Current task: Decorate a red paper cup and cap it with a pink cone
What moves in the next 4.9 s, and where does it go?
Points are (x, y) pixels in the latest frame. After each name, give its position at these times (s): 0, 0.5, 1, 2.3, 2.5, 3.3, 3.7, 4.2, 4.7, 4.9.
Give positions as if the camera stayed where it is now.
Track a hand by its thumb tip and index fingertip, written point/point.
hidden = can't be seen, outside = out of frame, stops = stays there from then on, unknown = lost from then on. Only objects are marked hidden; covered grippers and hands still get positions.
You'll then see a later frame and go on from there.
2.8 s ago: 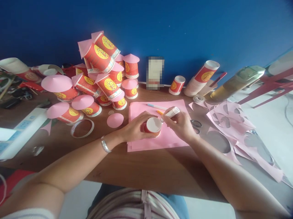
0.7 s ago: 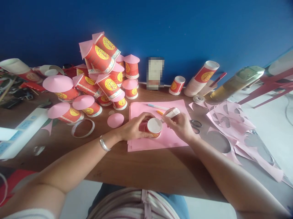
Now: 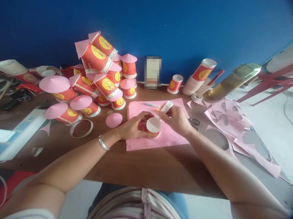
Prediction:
red paper cup: (153, 127) (153, 127) (150, 121) (156, 134) stops
white glue tube: (166, 108) (166, 108) (173, 103) (153, 125) (152, 127) (151, 133) (155, 134) (175, 106) stops
left hand: (153, 138)/(154, 117) (153, 138)/(154, 117) (153, 131)/(149, 110) (157, 132)/(153, 126) (156, 134)/(148, 127) (156, 139)/(145, 135) (159, 140)/(149, 133) (148, 105)/(146, 104) (152, 117)/(151, 115) (155, 117)/(157, 115)
right hand: (156, 112)/(162, 116) (154, 111)/(160, 114) (169, 102)/(170, 102) (168, 124)/(156, 132) (162, 128)/(157, 131) (158, 138)/(152, 129) (161, 139)/(161, 133) (177, 111)/(177, 111) stops

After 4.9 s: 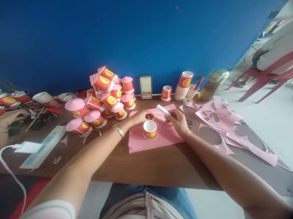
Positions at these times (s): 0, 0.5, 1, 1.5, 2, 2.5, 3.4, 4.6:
white glue tube: (163, 111) (161, 112) (156, 116) (155, 118) stops
pink paper cone: (117, 128) (117, 128) (117, 128) (117, 128) (117, 128) (120, 129) (118, 134) (150, 110)
left hand: (152, 122)/(154, 120) (156, 117)/(152, 114) (155, 119)/(150, 116) (151, 119)/(151, 114) (123, 130)/(124, 122) (121, 133)/(123, 122) (118, 138)/(122, 127) (157, 103)/(151, 104)
right hand: (165, 114)/(168, 115) (164, 116)/(165, 115) (164, 118)/(162, 117) (161, 120)/(161, 119) (162, 121)/(158, 119) (161, 121)/(157, 121) (161, 121)/(157, 121) (161, 114)/(160, 114)

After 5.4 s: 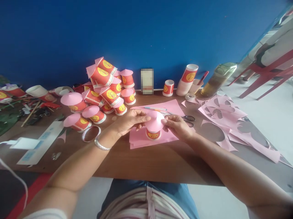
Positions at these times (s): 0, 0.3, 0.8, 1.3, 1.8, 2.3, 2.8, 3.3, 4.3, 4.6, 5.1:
pink paper cone: (154, 120) (154, 123) (153, 125) stops
left hand: (152, 118)/(147, 119) (150, 122)/(143, 125) (148, 123)/(144, 125) (149, 123)/(143, 125) (149, 125)/(144, 126) (149, 124)/(144, 126) (148, 124)/(144, 126) (144, 121)/(143, 117) (152, 133)/(153, 118) (148, 124)/(148, 111) (148, 122)/(151, 115)
right hand: (161, 120)/(166, 127) (160, 122)/(166, 129) (158, 123)/(165, 130) (158, 125)/(164, 130) (158, 128)/(162, 130) (158, 128)/(162, 130) (158, 127)/(163, 130) (162, 114)/(163, 121) (153, 132)/(150, 119) (159, 125)/(154, 112) (156, 124)/(155, 111)

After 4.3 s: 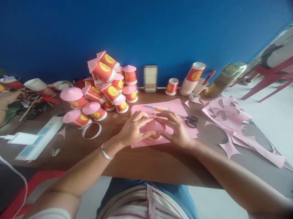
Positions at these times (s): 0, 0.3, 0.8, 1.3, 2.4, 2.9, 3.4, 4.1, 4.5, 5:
red paper cup: (155, 135) (155, 135) (155, 135) (154, 134) (153, 134) (153, 132) (153, 131) (150, 127) stops
pink paper cone: (155, 125) (155, 126) (155, 126) (155, 125) (154, 125) (154, 125) (156, 125) (151, 119) stops
left hand: (155, 133)/(156, 118) (151, 123)/(151, 110) (151, 121)/(153, 114) (153, 127)/(154, 114) (157, 132)/(156, 116) (157, 138)/(157, 114) (159, 138)/(158, 114) (159, 131)/(148, 108) (152, 131)/(148, 106) (150, 132)/(148, 104)
right hand: (156, 132)/(153, 118) (163, 125)/(158, 111) (159, 124)/(158, 110) unknown

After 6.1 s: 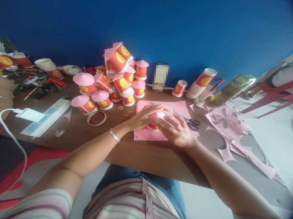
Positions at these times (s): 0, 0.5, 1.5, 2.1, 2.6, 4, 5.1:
red paper cup: (154, 125) (154, 125) (154, 125) (154, 125) (155, 123) (152, 119) (154, 117)
left hand: (158, 119)/(165, 108) (159, 121)/(165, 108) (158, 122)/(164, 108) (161, 123)/(164, 107) (160, 130)/(160, 108) (161, 123)/(158, 114) (158, 121)/(156, 109)
right hand: (163, 130)/(154, 125) (163, 121)/(162, 108) (163, 119)/(163, 109) (163, 118)/(163, 109) (166, 120)/(169, 105) (161, 123)/(162, 126) (153, 119)/(158, 107)

